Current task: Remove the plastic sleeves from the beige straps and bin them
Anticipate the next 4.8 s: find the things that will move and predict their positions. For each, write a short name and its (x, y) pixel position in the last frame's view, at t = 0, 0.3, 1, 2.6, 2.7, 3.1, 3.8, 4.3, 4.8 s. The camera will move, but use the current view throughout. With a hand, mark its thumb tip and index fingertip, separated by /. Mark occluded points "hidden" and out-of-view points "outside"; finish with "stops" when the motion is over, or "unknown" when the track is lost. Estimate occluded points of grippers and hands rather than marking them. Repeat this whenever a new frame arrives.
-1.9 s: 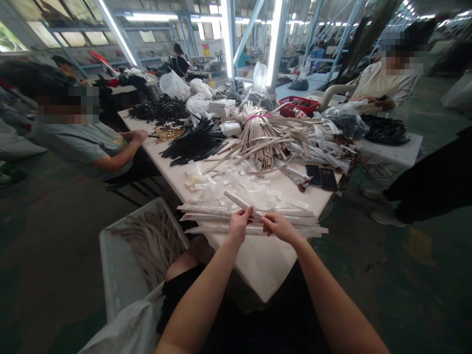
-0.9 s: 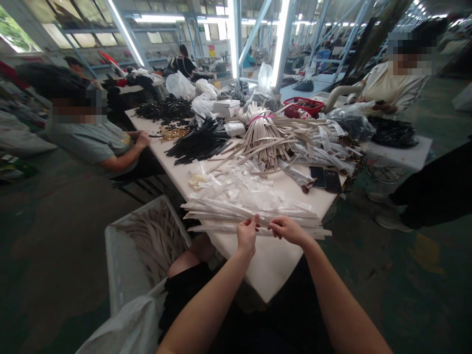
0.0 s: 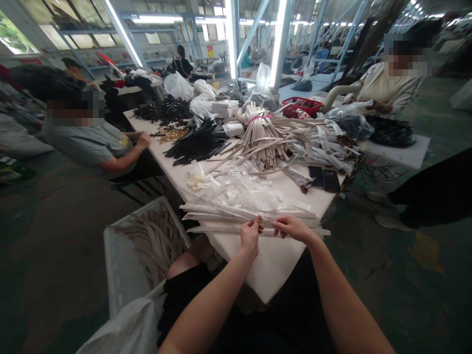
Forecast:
beige strap: (249, 218) (249, 218) (249, 209) (253, 204) (253, 204) (253, 204) (253, 204) hidden hidden
clear plastic sleeve: (227, 212) (229, 213) (244, 208) (250, 203) (250, 203) (250, 203) (250, 203) hidden hidden
clear plastic sleeve: hidden hidden hidden hidden hidden hidden (270, 192) (263, 208) (262, 210)
left hand: (260, 217)/(261, 223) (264, 219)/(265, 226) (240, 214)/(240, 213) unknown
right hand: (272, 226)/(275, 234) (270, 223)/(270, 228) (304, 220)/(306, 224) (265, 226)/(261, 219) (269, 219)/(269, 208) (271, 204)/(269, 200) (274, 192)/(274, 197) (271, 201)/(271, 204) (261, 210)/(260, 215)

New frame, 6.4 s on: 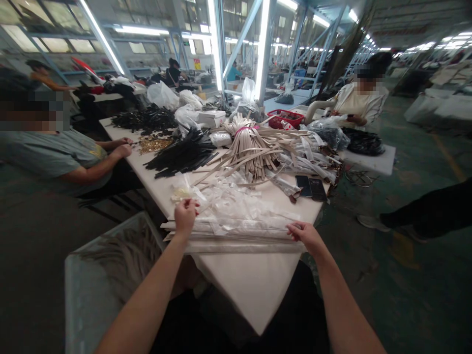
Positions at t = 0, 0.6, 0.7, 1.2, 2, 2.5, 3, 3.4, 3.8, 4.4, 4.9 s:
beige strap: hidden hidden hidden (248, 183) (269, 211) (266, 229) (259, 244) (259, 243) (258, 243) (255, 236) (257, 233)
clear plastic sleeve: (240, 221) (243, 224) (242, 224) (216, 223) (231, 215) (224, 219) (221, 219) (222, 220) (221, 220) (220, 222) (216, 214)
left hand: (196, 202)/(196, 204) (245, 218)/(247, 220) (247, 219)/(249, 220) (233, 213)/(233, 217) (252, 209)/(254, 212) (245, 210)/(244, 214) (239, 214)/(240, 218) (240, 213)/(240, 218) (240, 213)/(240, 218) (247, 221)/(246, 226) (241, 217)/(240, 222)
right hand: (287, 225)/(287, 229) (250, 223)/(251, 228) (249, 221)/(251, 227) (255, 186)/(255, 182) (256, 206)/(258, 202) (281, 230)/(279, 231) (261, 226)/(258, 237) (260, 227)/(258, 235) (258, 227)/(255, 234) (254, 228)/(253, 238) (250, 229)/(249, 237)

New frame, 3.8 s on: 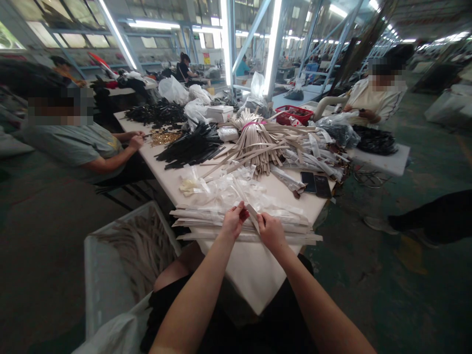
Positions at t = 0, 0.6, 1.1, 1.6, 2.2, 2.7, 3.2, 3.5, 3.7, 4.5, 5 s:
beige strap: (259, 230) (257, 224) (259, 221) (260, 219) (260, 221) (261, 208) (256, 209) (256, 210) (255, 209) (237, 205) (238, 219)
clear plastic sleeve: (225, 208) (225, 210) (221, 202) (220, 200) (217, 198) (211, 199) (210, 199) (211, 201) (211, 201) (212, 201) (227, 219)
left hand: (243, 202)/(243, 207) (250, 210)/(248, 215) (244, 206)/(243, 211) (249, 208)/(248, 214) (244, 206)/(244, 210) (243, 202)/(242, 203) (246, 202)/(250, 204) (241, 202)/(251, 201) (240, 200)/(253, 201) (188, 188)/(194, 184) (166, 209)/(176, 206)
right hand: (260, 216)/(257, 222) (256, 216)/(255, 226) (252, 217)/(251, 225) (254, 219)/(254, 227) (254, 216)/(254, 223) (258, 211)/(257, 214) (257, 210)/(256, 214) (258, 212)/(259, 217) (261, 212)/(263, 217) (289, 211)/(293, 218) (292, 224)/(295, 228)

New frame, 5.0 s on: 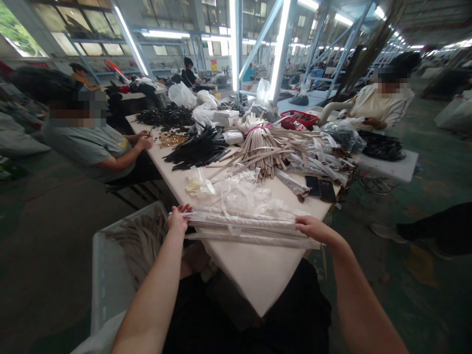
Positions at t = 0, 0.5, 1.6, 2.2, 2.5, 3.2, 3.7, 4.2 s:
heap of clear plastic sleeves: (242, 194) (242, 194) (242, 194) (242, 194) (242, 194) (242, 194) (251, 190) (253, 187)
left hand: (174, 208)/(184, 205) (265, 233)/(268, 222) (259, 220)/(261, 220) (264, 223)/(264, 223) (269, 224)/(270, 223) (230, 212)/(223, 205) (231, 202)/(228, 195) (240, 183)/(238, 179)
right hand: (297, 226)/(299, 230) (286, 228)/(289, 232) (283, 220)/(284, 225) (275, 223)/(277, 229) (277, 223)/(275, 224) (299, 216)/(300, 217) (285, 211)/(289, 203) (283, 202)/(282, 203)

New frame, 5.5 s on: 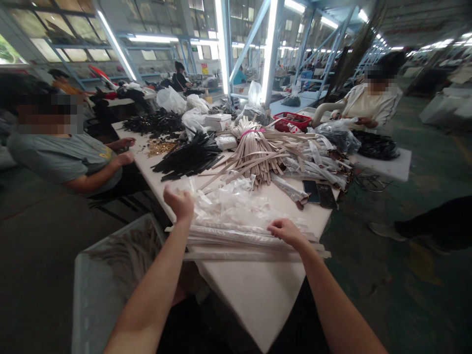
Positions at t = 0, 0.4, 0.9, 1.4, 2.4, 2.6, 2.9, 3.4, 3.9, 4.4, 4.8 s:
beige strap: hidden hidden hidden (251, 156) (269, 249) (270, 254) (276, 254) (272, 254) (272, 254) (270, 253) (266, 242)
clear plastic sleeve: (225, 215) (228, 227) (222, 224) (220, 219) (208, 228) (208, 228) (207, 227) (207, 226) (207, 225) stops
right hand: (269, 228)/(271, 234) (246, 218)/(250, 229) (249, 163)/(250, 166) (258, 142)/(258, 139) (253, 245)/(250, 242) (244, 257)/(243, 252) (244, 258)/(242, 253) (252, 245)/(250, 253) (250, 246)/(249, 255) (252, 246)/(254, 256) (259, 242)/(261, 250)

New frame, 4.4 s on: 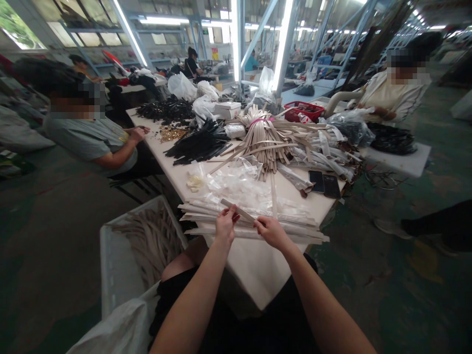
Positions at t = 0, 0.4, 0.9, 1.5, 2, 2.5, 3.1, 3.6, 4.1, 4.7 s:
beige strap: (270, 228) (268, 218) (262, 216) (257, 213) (255, 211) (253, 211) (252, 209) (252, 212) (248, 213) (247, 213)
clear plastic sleeve: (215, 200) (215, 198) (219, 204) (219, 203) (219, 203) (221, 205) (223, 205) (229, 207) (239, 211) (241, 211)
left hand: (240, 208)/(238, 211) (243, 209)/(242, 212) (252, 213)/(251, 217) (251, 212)/(251, 216) (250, 211)/(252, 217) (253, 213)/(257, 219) (254, 211)/(258, 217) (262, 214)/(265, 220) (232, 212)/(232, 215) (241, 224)/(239, 220)
right hand: (254, 222)/(256, 231) (261, 219)/(262, 226) (261, 217)/(261, 223) (264, 215)/(264, 222) (264, 213)/(265, 220) (267, 214)/(269, 222) (266, 213)/(266, 218) (267, 213)/(268, 219) (296, 227)/(299, 232) (303, 214)/(306, 217)

